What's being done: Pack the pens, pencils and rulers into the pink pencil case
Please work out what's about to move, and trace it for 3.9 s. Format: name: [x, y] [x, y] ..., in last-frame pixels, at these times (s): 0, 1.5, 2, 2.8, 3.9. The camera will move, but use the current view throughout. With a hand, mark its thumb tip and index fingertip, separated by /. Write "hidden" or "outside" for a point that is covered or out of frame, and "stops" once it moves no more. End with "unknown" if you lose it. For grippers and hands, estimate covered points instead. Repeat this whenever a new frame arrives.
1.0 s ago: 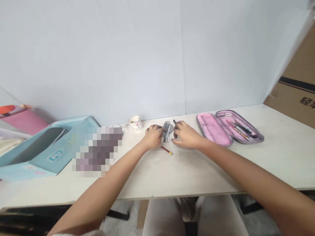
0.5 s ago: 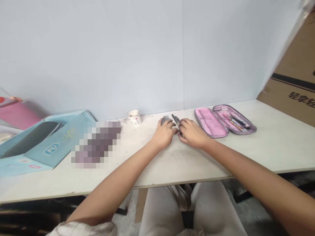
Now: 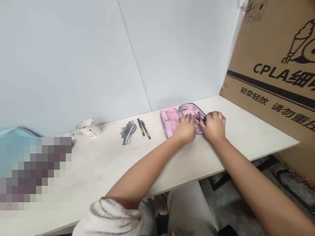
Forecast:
black pen: [146, 130] [144, 129] [126, 142] [141, 126] [135, 142]
left hand: [195, 127]/[194, 116] [112, 148]/[115, 135] [106, 155]/[111, 150] [122, 140]/[127, 139] [125, 149]/[130, 147]
right hand: [201, 120]/[204, 119] [149, 130]/[155, 127] [127, 137]/[134, 145] [145, 132]/[144, 129] [139, 143]/[140, 145]

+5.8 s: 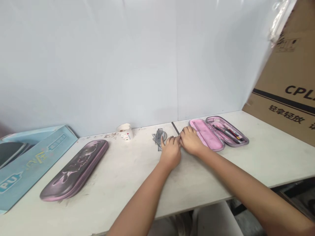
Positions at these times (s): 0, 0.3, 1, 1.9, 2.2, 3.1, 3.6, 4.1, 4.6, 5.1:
black pen with yellow band: [177, 130] [206, 123] [229, 125] hidden hidden hidden hidden hidden hidden hidden
long grey set square: hidden hidden hidden [160, 144] [160, 145] [162, 147] [162, 148] [189, 129] [197, 132] [204, 133]
short grey straight ruler: [159, 138] [159, 138] [159, 138] [159, 138] [159, 137] [164, 137] stops
grey semicircular protractor: [163, 136] [163, 136] [163, 136] [163, 136] [167, 136] [180, 136] stops
small grey triangular set square: [155, 138] [155, 138] [155, 138] [147, 141] [143, 143] stops
left hand: [179, 146]/[181, 137] [202, 145]/[205, 137] [237, 133]/[231, 131] [154, 146]/[148, 141] [158, 147]/[158, 139] [160, 148]/[161, 144] [160, 151]/[161, 147] [190, 138]/[187, 126] [210, 131]/[207, 129] [185, 138]/[183, 135]
right hand: [181, 139]/[182, 136] [212, 133]/[212, 131] [237, 132]/[233, 129] [181, 140]/[178, 138] [158, 147]/[157, 139] [165, 148]/[164, 144] [163, 150]/[166, 147] [194, 134]/[191, 131] [210, 133]/[206, 133] [209, 136]/[206, 135]

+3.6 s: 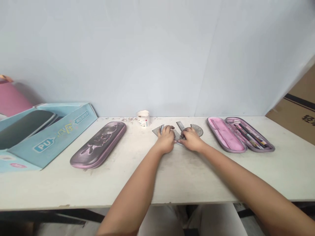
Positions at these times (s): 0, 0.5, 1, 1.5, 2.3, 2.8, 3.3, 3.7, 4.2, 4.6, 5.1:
long grey set square: [177, 138] [209, 124] [216, 128] [221, 131] [221, 131] [221, 131] [221, 131] [221, 131] [221, 131] hidden hidden
short grey straight ruler: [181, 128] [181, 128] [181, 128] [181, 128] [187, 136] [181, 134] [199, 126] [221, 130] [222, 130] [224, 132] [224, 132]
grey semicircular protractor: [197, 130] [197, 130] [197, 130] [198, 129] hidden hidden hidden [200, 126] [196, 132] [192, 138] [189, 137]
left hand: [176, 141]/[176, 137] [211, 132]/[208, 121] [230, 130]/[225, 127] [203, 132]/[200, 129] [168, 130]/[167, 122] [186, 141]/[182, 132] [203, 142]/[201, 126] [215, 138]/[215, 129] [199, 143]/[196, 135] [192, 144]/[189, 134] [194, 148]/[189, 137]
right hand: [178, 140]/[181, 138] [216, 129]/[212, 126] [228, 132]/[224, 131] [228, 134]/[224, 133] [176, 110]/[169, 117] [179, 121]/[177, 124] [202, 126]/[197, 121] [228, 130]/[220, 126] [228, 132]/[224, 127] [206, 122]/[198, 125] [200, 119]/[194, 124]

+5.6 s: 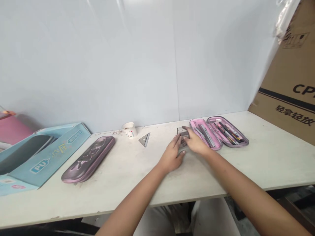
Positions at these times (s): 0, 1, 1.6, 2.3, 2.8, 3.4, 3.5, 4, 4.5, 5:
pink hard-shell pencil case: [219, 132] [219, 132] [219, 132] [219, 132] [219, 132] [217, 132] [217, 131] [192, 147] [190, 140] [169, 138]
grey semicircular protractor: [183, 135] [204, 133] [208, 138] [208, 138] [208, 138] [208, 138] [208, 137] [195, 159] hidden hidden
small grey triangular set square: [145, 140] [145, 139] [160, 151] [163, 153] [172, 137] [206, 133] [206, 133] [192, 155] hidden hidden
left hand: [185, 152]/[183, 137] [146, 141]/[144, 137] [163, 148]/[157, 145] [160, 157]/[160, 154] [165, 150]/[163, 142] [195, 138]/[199, 132] [195, 138]/[198, 132] [184, 163]/[185, 154] [196, 146]/[193, 128] [169, 133]/[163, 129]
right hand: [185, 138]/[182, 128] [199, 138]/[196, 135] [150, 131]/[151, 136] [159, 139]/[159, 142] [176, 140]/[173, 133] [232, 128]/[231, 126] [239, 130]/[240, 126] [207, 128]/[207, 130] [205, 122]/[200, 126] [182, 146]/[181, 137]

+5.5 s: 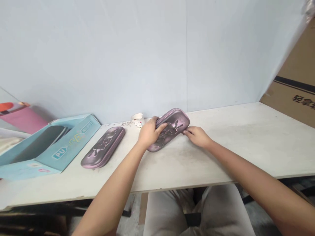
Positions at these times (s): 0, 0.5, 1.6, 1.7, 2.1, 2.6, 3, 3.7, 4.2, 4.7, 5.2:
pink hard-shell pencil case: [168, 130] [179, 137] [176, 139] [176, 139] [174, 139] [203, 129] [219, 123] [171, 138] [132, 146] [134, 138] [134, 138]
pink hard-shell pencil case: [103, 147] [103, 147] [103, 147] [103, 147] [103, 147] [103, 147] [103, 147] [103, 147] [100, 153] [105, 156] [105, 172]
left hand: [166, 124]/[161, 122] [190, 139]/[179, 132] [177, 130]/[176, 132] [171, 130]/[172, 132] [150, 139]/[157, 139] [193, 101]/[196, 102] [205, 92]/[214, 97] [166, 134]/[164, 126] [116, 135]/[121, 132] [99, 145]/[103, 156] [96, 161]/[108, 157]
right hand: [184, 132]/[184, 137] [211, 130]/[213, 136] [184, 126]/[185, 126] [184, 126]/[186, 126] [184, 126]/[185, 126] [200, 123]/[205, 105] [230, 114]/[232, 102] [174, 138]/[179, 129] [132, 140]/[136, 137] [108, 163]/[113, 157] [131, 129]/[128, 130]

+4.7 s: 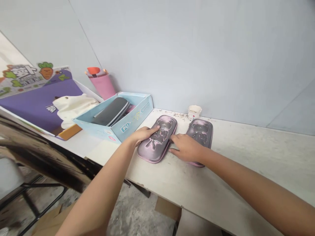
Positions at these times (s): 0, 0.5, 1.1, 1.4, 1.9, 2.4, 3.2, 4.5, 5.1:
pink hard-shell pencil case: [158, 138] [184, 170] outside outside [286, 125] outside [314, 159] [291, 138] outside
bunch of pens and rulers: hidden hidden hidden hidden hidden hidden outside [252, 146] [248, 137]
left hand: [162, 127]/[159, 138] [199, 161]/[196, 155] outside outside [257, 116]/[270, 115] unknown
right hand: [169, 151]/[171, 145] [242, 131]/[226, 129] outside outside [297, 172]/[284, 170] outside outside [295, 147]/[279, 129] outside

